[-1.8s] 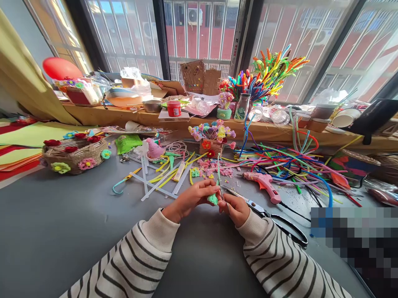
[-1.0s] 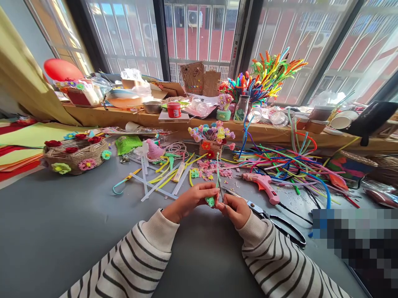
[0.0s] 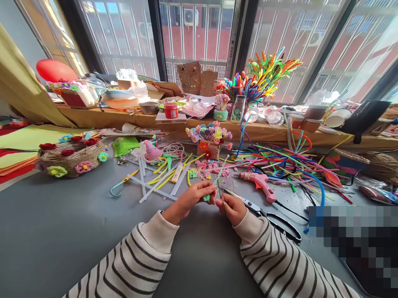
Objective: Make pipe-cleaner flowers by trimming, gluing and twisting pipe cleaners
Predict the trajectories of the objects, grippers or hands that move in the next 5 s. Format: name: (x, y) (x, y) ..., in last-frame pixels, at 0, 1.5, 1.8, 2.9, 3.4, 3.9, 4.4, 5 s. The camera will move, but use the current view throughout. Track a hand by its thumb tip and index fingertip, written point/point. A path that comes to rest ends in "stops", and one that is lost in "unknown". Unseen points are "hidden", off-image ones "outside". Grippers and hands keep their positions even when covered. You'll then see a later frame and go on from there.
green pipe-cleaner flower: (213, 187) (212, 192) (213, 193) (211, 193) (209, 190) (210, 192) (209, 193) (211, 196)

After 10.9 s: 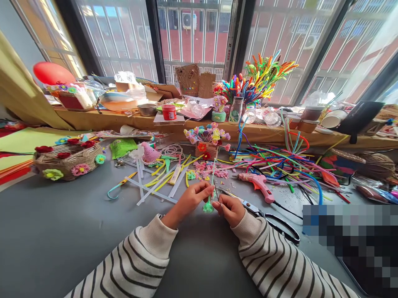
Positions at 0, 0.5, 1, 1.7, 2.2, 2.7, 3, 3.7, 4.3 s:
green pipe-cleaner flower: (210, 197) (209, 196) (209, 196) (209, 195) (208, 193) (211, 198) (209, 193) (205, 180) (209, 180)
left hand: (214, 188)/(211, 197) (215, 188)/(210, 197) (214, 187)/(209, 196) (215, 187)/(211, 197) (213, 184)/(210, 194) (215, 189)/(215, 198) (210, 183)/(212, 193) (203, 179)/(209, 175) (210, 183)/(207, 182)

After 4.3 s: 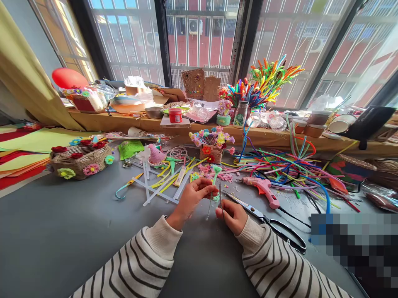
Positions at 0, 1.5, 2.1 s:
small metal thread snips: (221, 199) (219, 201) (221, 208)
left hand: (215, 186)/(212, 185) (218, 191)/(216, 192) (219, 191)/(216, 182)

